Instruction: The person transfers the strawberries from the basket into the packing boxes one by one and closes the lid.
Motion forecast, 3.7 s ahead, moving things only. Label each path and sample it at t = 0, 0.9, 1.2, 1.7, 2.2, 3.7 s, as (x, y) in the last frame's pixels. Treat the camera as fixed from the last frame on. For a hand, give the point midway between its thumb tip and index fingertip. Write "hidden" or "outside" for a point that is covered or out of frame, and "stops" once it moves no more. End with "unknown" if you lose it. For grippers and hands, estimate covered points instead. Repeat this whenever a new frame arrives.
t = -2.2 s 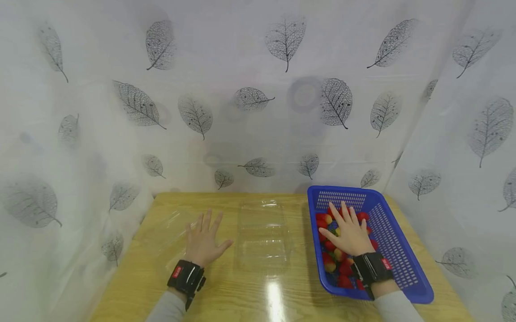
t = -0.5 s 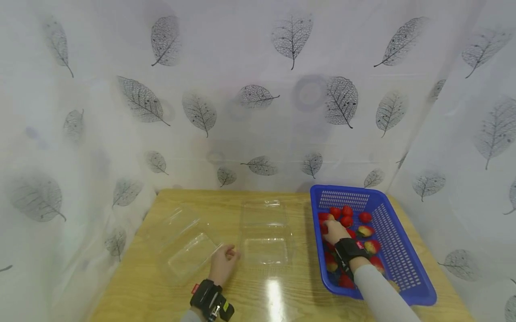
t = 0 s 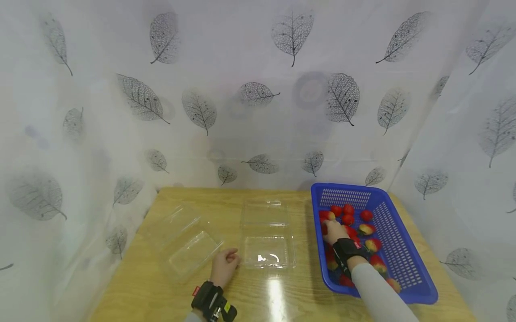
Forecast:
red strawberry: (324, 229) (331, 218) (329, 199) (292, 204) (269, 229) (268, 250)
right hand: (323, 232) (330, 217) (327, 200) (290, 205) (267, 230) (272, 214)

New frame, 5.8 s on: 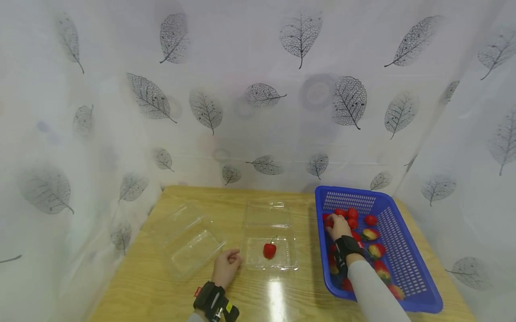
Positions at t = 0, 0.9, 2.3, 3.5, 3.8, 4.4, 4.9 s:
red strawberry: hidden (313, 183) (264, 243) (262, 248) stops

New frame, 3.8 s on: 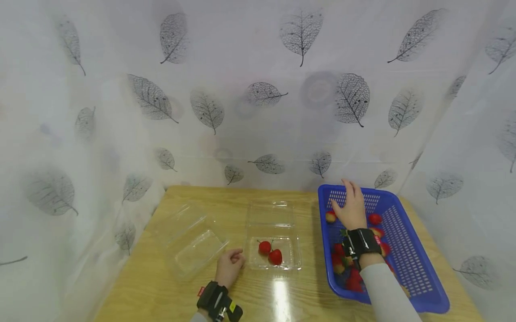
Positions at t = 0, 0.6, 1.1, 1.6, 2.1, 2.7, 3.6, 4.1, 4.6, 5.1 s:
red and yellow leafy strawberry: (351, 233) (351, 233) (351, 232) (350, 231) (350, 225) (335, 191) (283, 226) (279, 241) (276, 244) (283, 246)
right hand: (337, 192) (352, 227) (352, 234) (351, 233) (349, 225) (332, 191) (278, 227) (275, 244) (274, 246) (272, 236)

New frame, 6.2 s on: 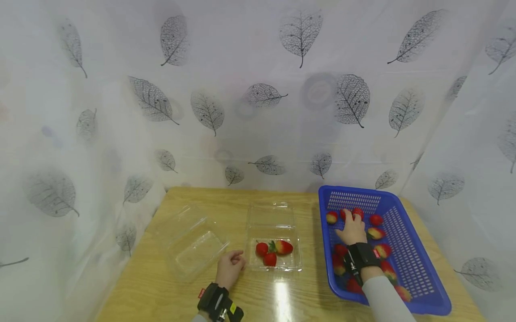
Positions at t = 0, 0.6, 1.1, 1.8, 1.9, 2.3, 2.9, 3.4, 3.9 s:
red strawberry with green cap: (339, 250) (338, 248) (339, 240) (323, 202) (313, 203) (285, 218) (284, 248) (282, 256) (284, 258)
right hand: (341, 220) (337, 246) (338, 243) (319, 201) (309, 202) (280, 221) (279, 254) (281, 262) (277, 257)

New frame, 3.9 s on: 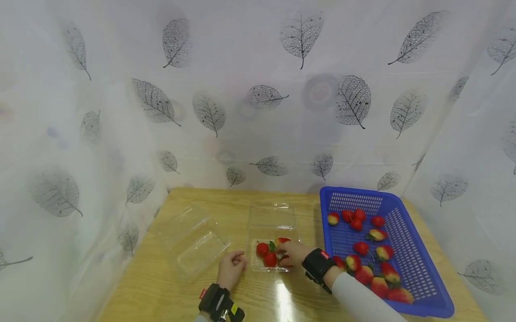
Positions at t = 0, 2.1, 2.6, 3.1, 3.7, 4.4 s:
red strawberry: (360, 249) (357, 244) (332, 205) (283, 213) (261, 251) (257, 258)
right hand: (278, 258) (356, 242) (327, 203) (279, 214) (256, 253) (256, 263)

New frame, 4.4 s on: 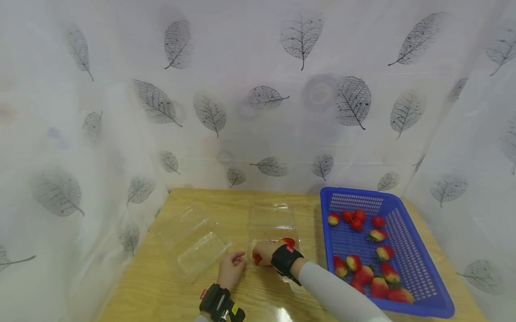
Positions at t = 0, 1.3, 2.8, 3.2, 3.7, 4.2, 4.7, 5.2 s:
small red strawberry: (356, 224) hidden (355, 222) (345, 194) (298, 188) (265, 222) (261, 240) (261, 246)
right hand: (257, 263) (333, 183) (355, 226) (341, 192) (295, 188) (261, 224) (257, 242) (262, 248)

